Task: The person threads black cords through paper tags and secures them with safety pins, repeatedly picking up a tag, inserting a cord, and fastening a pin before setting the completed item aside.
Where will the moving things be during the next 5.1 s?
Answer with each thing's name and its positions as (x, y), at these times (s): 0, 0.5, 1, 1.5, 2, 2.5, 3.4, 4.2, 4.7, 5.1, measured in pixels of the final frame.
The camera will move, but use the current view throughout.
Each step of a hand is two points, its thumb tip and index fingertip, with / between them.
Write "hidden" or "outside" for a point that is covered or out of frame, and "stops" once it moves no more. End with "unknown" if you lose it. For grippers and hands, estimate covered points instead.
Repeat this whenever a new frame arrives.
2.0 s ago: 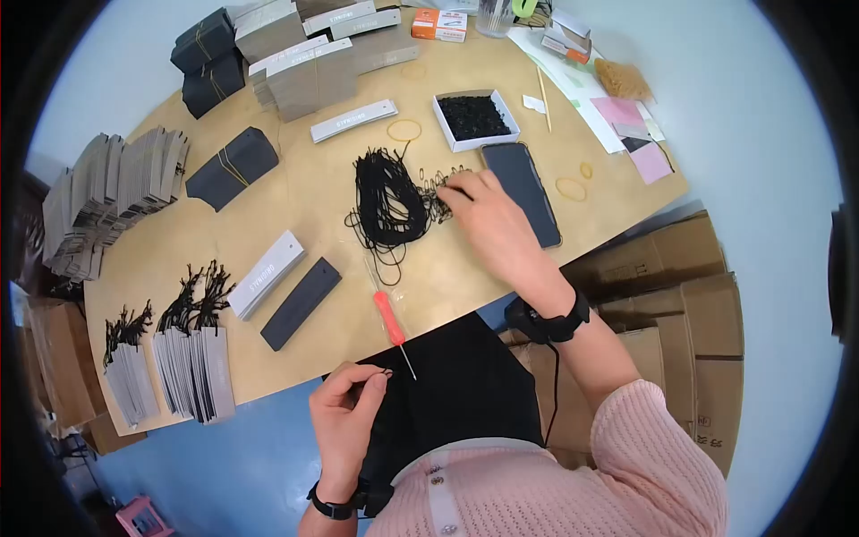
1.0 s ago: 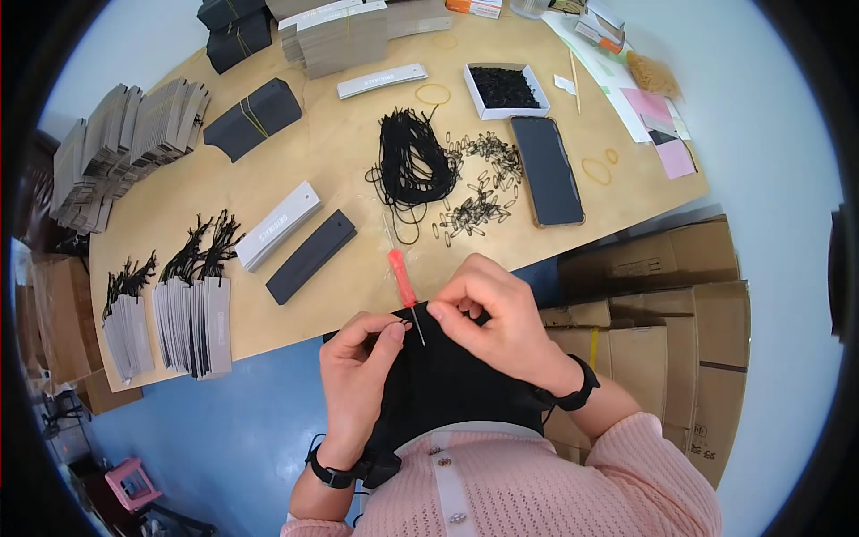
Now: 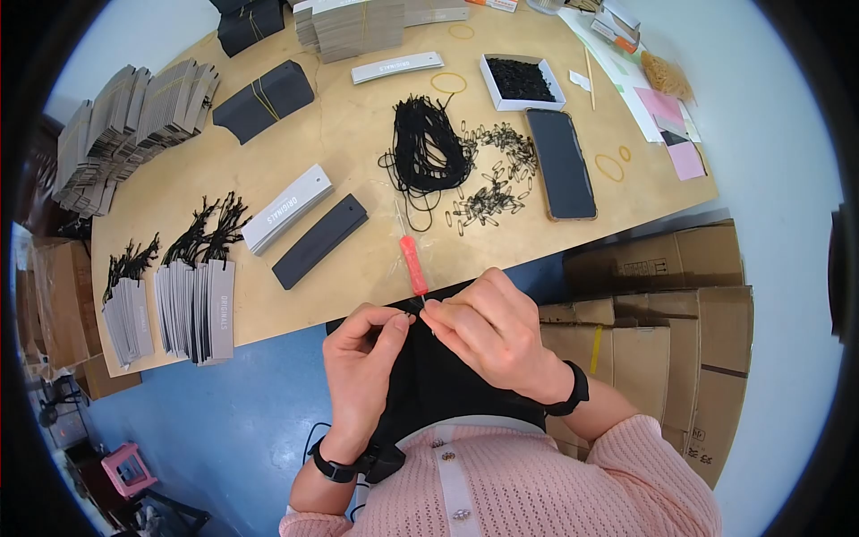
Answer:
black cord: (411, 317) (410, 317) (410, 318) (412, 320) (412, 322) (413, 325) (407, 339) (405, 332) (403, 328) (412, 332)

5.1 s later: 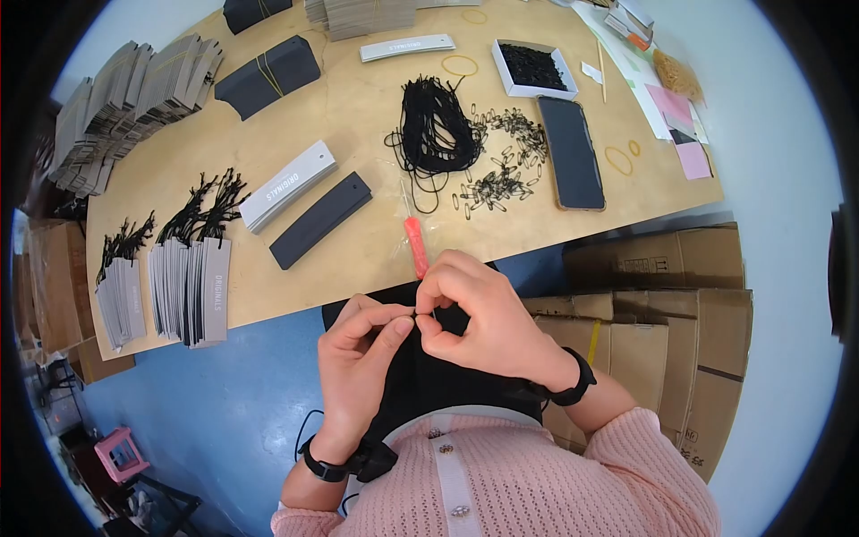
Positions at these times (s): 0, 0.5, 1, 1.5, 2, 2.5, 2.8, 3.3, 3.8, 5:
black cord: (415, 317) (438, 312) (439, 330) (489, 312) (493, 311) (502, 323) (497, 333) (463, 330) hidden (434, 362)
light gray paper tag: (286, 184) (286, 184) (286, 184) (291, 175) (324, 206) (381, 290) (417, 330) (414, 328) (432, 333) (405, 362)
black paper tag: (319, 219) (319, 219) (319, 219) (319, 219) (337, 214) hidden hidden hidden hidden hidden
left hand: (408, 323)/(409, 309) (402, 332)/(409, 317) (429, 337)/(432, 325) (309, 175)/(296, 153) (340, 211)/(329, 184) (387, 299)/(380, 263) (424, 338)/(420, 306) (429, 330)/(429, 317) (428, 337)/(436, 328) (401, 369)/(417, 354)
right hand: (424, 321)/(431, 306) (469, 307)/(476, 294) (446, 338)/(435, 313) (488, 320)/(491, 314) (495, 317)/(495, 312) (504, 328)/(503, 322) (500, 336)/(502, 330) (467, 336)/(471, 327) (454, 340)/(463, 335) (442, 346)/(441, 359)

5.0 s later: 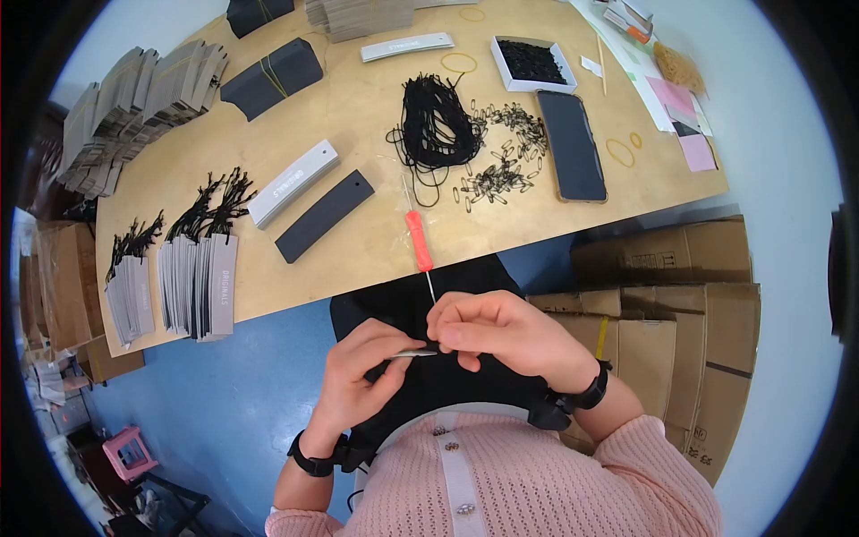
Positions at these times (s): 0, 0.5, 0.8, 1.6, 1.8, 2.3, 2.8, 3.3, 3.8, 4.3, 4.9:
black cord: (432, 350) (401, 352) (406, 345) (446, 304) (440, 303) (228, 201) (234, 202) (234, 202) (234, 202) hidden hidden
light gray paper tag: (407, 353) (384, 339) (378, 340) (385, 356) (383, 366) (219, 258) (226, 283) stops
black cord: hidden hidden hidden hidden hidden hidden (418, 185) (411, 260) (387, 249) (407, 303) (401, 307)
left hand: (402, 360)/(417, 345) (390, 344)/(397, 331) (387, 344)/(395, 325) (388, 357)/(388, 325) (382, 379)/(391, 335) (207, 266)/(202, 227) (337, 289)/(335, 251) (396, 231)/(427, 228) (378, 253)/(405, 244) (403, 314)/(408, 306) (390, 318)/(389, 310)
right hand: (441, 335)/(441, 349) (415, 369)/(423, 346) (411, 361)/(413, 336) (480, 269)/(486, 268) (477, 256)/(481, 259) (454, 285)/(451, 268) (434, 203)/(438, 192) (435, 338)/(427, 323) (432, 340)/(417, 339) (412, 298)/(411, 293) (412, 309)/(410, 299)

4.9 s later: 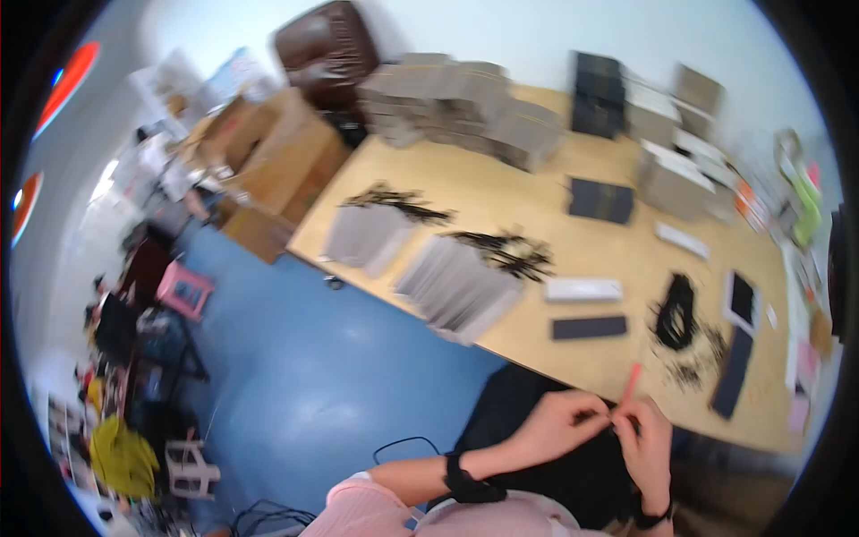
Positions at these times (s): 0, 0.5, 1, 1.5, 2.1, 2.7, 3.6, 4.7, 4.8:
black cord: (611, 416) (596, 400) (612, 394) (616, 396) (615, 408) (616, 409) (619, 412) (615, 430) (615, 430)
small black safety pin: hidden hidden (671, 383) (640, 403) (627, 410) (616, 410) hidden hidden hidden
left hand: (603, 419)/(603, 414) (593, 401)/(594, 399) (609, 395)/(609, 394) (611, 399)/(612, 398) (608, 406)/(612, 404) (613, 403)/(614, 402) (610, 418)/(615, 407) (609, 420)/(611, 424) (608, 420)/(611, 424)
right hand: (614, 421)/(619, 415) (667, 392)/(672, 389) (670, 392)/(677, 393) (648, 401)/(651, 399) (637, 407)/(625, 420) (632, 410)/(632, 408) (620, 423)/(632, 420) (624, 431)/(632, 417) (620, 434)/(628, 418)

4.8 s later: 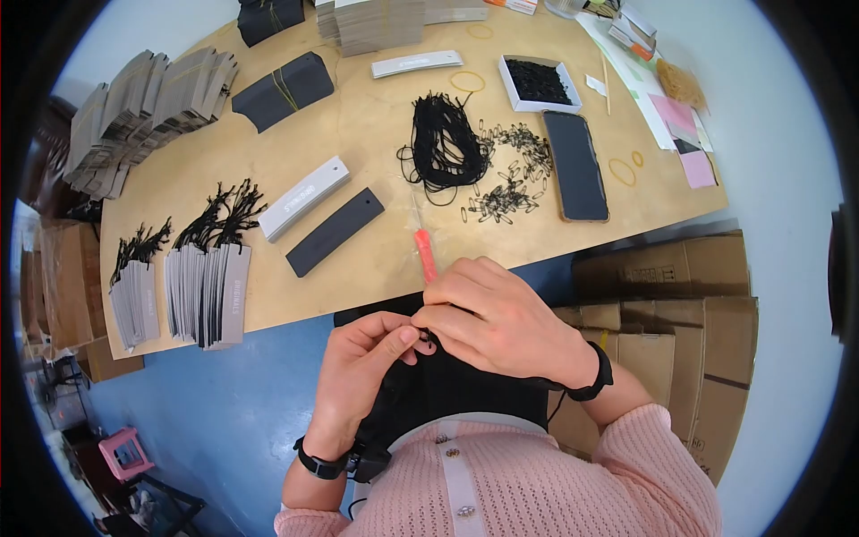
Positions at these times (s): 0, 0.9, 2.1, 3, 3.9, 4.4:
black cord: (427, 337) (411, 312) (450, 297) (449, 316) (457, 330) (496, 302)
light gray paper tag: (302, 195) (302, 195) (302, 195) (308, 183) (337, 218) (423, 331)
black paper tag: (334, 231) (334, 231) (334, 231) (334, 231) (350, 223) hidden
left hand: (411, 329)/(422, 328) (406, 317)/(410, 312) (389, 327)/(393, 315) (325, 189)/(312, 166) (358, 223)/(343, 202) (426, 344)/(427, 309)
right hand: (439, 338)/(427, 319) (426, 324)/(432, 312) (507, 285)/(516, 275) (467, 318)/(464, 311) (473, 333)/(474, 326) (506, 308)/(506, 300)

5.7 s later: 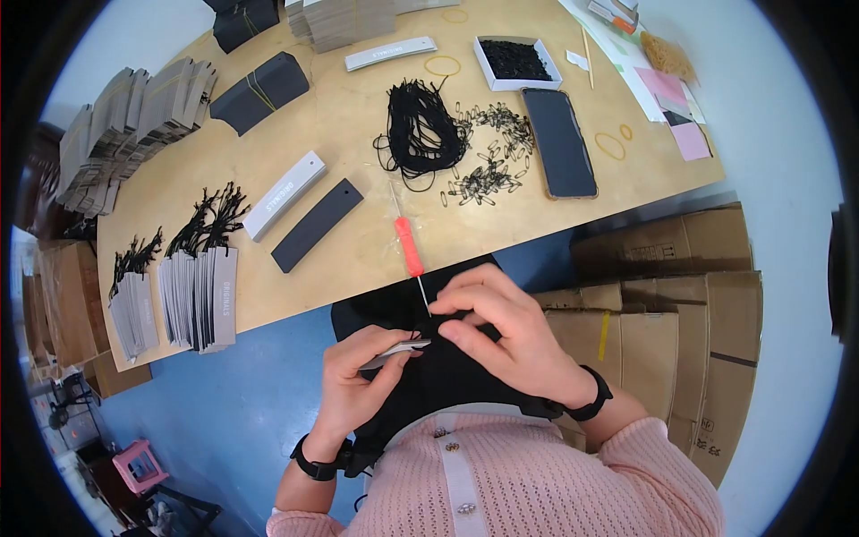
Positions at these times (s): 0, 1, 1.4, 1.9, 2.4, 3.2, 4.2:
black cord: (417, 340) (397, 350) (435, 307) (251, 225) (231, 220) stops
light gray paper tag: (397, 352) (377, 340) (376, 361) (230, 274) (225, 287) stops
black cord: hidden hidden hidden hidden hidden (409, 253) (377, 277)
left hand: (406, 354)/(415, 333) (387, 346)/(392, 329) (385, 365)/(380, 321) (230, 281)/(213, 237) (228, 285)/(213, 253) (392, 238)/(427, 236) (364, 277)/(392, 271)
right hand: (444, 331)/(442, 308) (407, 362)/(401, 341) (471, 268)/(480, 276) (436, 274)/(437, 256) (453, 236)/(452, 222) (429, 338)/(433, 326) (432, 314)/(433, 294)

